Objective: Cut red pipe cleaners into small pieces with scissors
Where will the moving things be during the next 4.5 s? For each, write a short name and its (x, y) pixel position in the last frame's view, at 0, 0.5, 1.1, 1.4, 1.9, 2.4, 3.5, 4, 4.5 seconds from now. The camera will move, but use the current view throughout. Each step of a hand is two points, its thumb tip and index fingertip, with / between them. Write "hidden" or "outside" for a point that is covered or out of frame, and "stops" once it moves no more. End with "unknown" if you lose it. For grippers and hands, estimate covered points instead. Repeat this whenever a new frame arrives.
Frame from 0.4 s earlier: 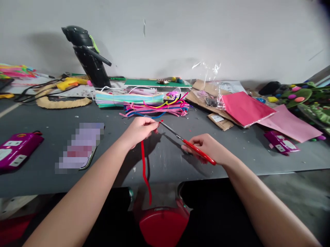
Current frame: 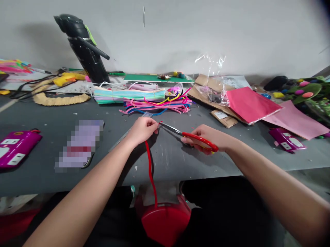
red and yellow scissors: (187, 135) (185, 136) (194, 133) (195, 130) (183, 143) (177, 145) stops
red pipe cleaner: (150, 158) (156, 159) (121, 164) (119, 162) (119, 166) (124, 165) (122, 164) (120, 163) (118, 162)
left hand: (161, 124)/(159, 130) (159, 126)/(158, 132) (154, 127)/(151, 133) (146, 126)/(147, 129) (143, 114)/(144, 124) (141, 113)/(141, 126) (143, 116)/(141, 128) stops
right hand: (184, 143)/(198, 149) (182, 143)/(197, 147) (191, 129)/(191, 145) (194, 125)/(190, 143) (174, 156)/(184, 154) (172, 159)/(182, 155) (173, 158)/(181, 160) stops

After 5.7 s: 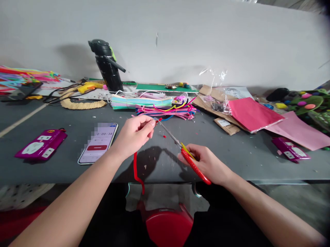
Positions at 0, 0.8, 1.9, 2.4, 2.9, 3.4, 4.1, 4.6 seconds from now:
red and yellow scissors: (184, 150) (184, 150) (184, 152) (184, 144) (184, 145) (196, 130) (202, 127) (212, 122)
red pipe cleaner: (135, 158) (135, 158) (136, 158) (143, 158) (145, 158) (143, 158) (148, 162) (144, 161)
left hand: (157, 122)/(154, 131) (158, 122)/(155, 130) (159, 123)/(155, 134) (164, 128)/(159, 134) (164, 129)/(160, 134) (168, 128)/(168, 127) (173, 144)/(173, 147) (175, 144)/(171, 152)
right hand: (181, 159)/(187, 163) (181, 160)/(188, 164) (179, 161)/(189, 165) (177, 145)/(188, 155) (179, 144)/(187, 155) (185, 136)/(188, 142) (185, 136)/(194, 135) (196, 128)/(202, 129)

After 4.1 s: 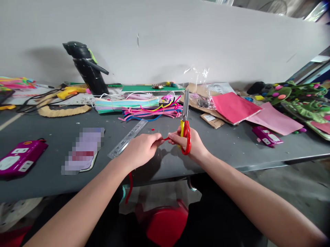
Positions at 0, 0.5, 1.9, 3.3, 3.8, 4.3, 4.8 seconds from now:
red and yellow scissors: (185, 124) (193, 118) (180, 139) (171, 146) (172, 146) (171, 145) (168, 146)
red pipe cleaner: (135, 163) (130, 163) (100, 138) (107, 140) (108, 141) (108, 140) (112, 139)
left hand: (160, 142)/(160, 145) (159, 143)/(158, 151) (142, 119)/(141, 123) (147, 125)/(144, 133) (148, 125)/(143, 133) (147, 126)/(142, 134) (149, 125)/(148, 130)
right hand: (170, 134)/(179, 132) (178, 126)/(186, 126) (174, 138)/(177, 151) (165, 150)/(172, 157) (166, 151)/(173, 156) (165, 150)/(173, 156) (162, 152)/(171, 157)

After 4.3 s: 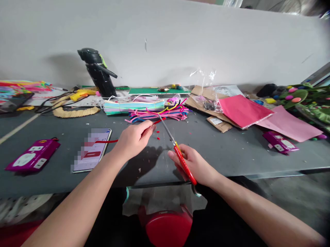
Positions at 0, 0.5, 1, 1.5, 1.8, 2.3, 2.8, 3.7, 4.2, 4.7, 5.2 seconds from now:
red pipe cleaner: (115, 141) (119, 140) (123, 142) (123, 140) (123, 140) (123, 140) (125, 134) (116, 137) (120, 139) stops
left hand: (153, 129)/(148, 136) (155, 128)/(153, 132) (156, 127)/(156, 131) (156, 126)/(157, 130) (156, 126)/(157, 130) (156, 128)/(157, 131) (159, 128)/(158, 132) (151, 122)/(151, 128) (156, 123)/(154, 132) stops
right hand: (171, 153)/(178, 160) (167, 155)/(176, 160) (168, 158)/(177, 161) (171, 152)/(176, 162) (171, 149)/(174, 161) (171, 149)/(174, 162) (168, 140)/(172, 155) (172, 146)/(175, 160) (169, 148)/(173, 161) stops

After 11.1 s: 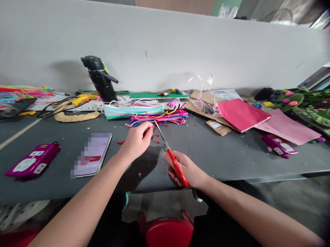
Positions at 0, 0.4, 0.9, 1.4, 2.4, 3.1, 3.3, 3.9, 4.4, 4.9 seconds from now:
red and yellow scissors: (171, 153) (170, 153) (171, 153) (171, 153) (169, 153) (196, 133) (195, 133) (196, 132) (194, 135) (189, 138)
red pipe cleaner: (122, 143) (120, 143) (120, 143) (124, 142) (124, 141) (141, 146) (146, 148) stops
left hand: (154, 129)/(154, 136) (152, 130)/(153, 135) (152, 130)/(153, 135) (154, 131)/(155, 136) (153, 133)/(154, 137) (155, 144)/(158, 146) (148, 138)/(150, 139) (156, 124)/(156, 127) (147, 127)/(146, 132) (152, 129)/(150, 132)
right hand: (166, 154)/(170, 164) (166, 154)/(170, 165) (166, 155)/(171, 166) (167, 153)/(170, 163) (164, 155)/(167, 164) (193, 132)/(189, 146) (192, 133)/(189, 147) (192, 135)/(192, 146) (189, 138)/(192, 147) (185, 143)/(188, 151)

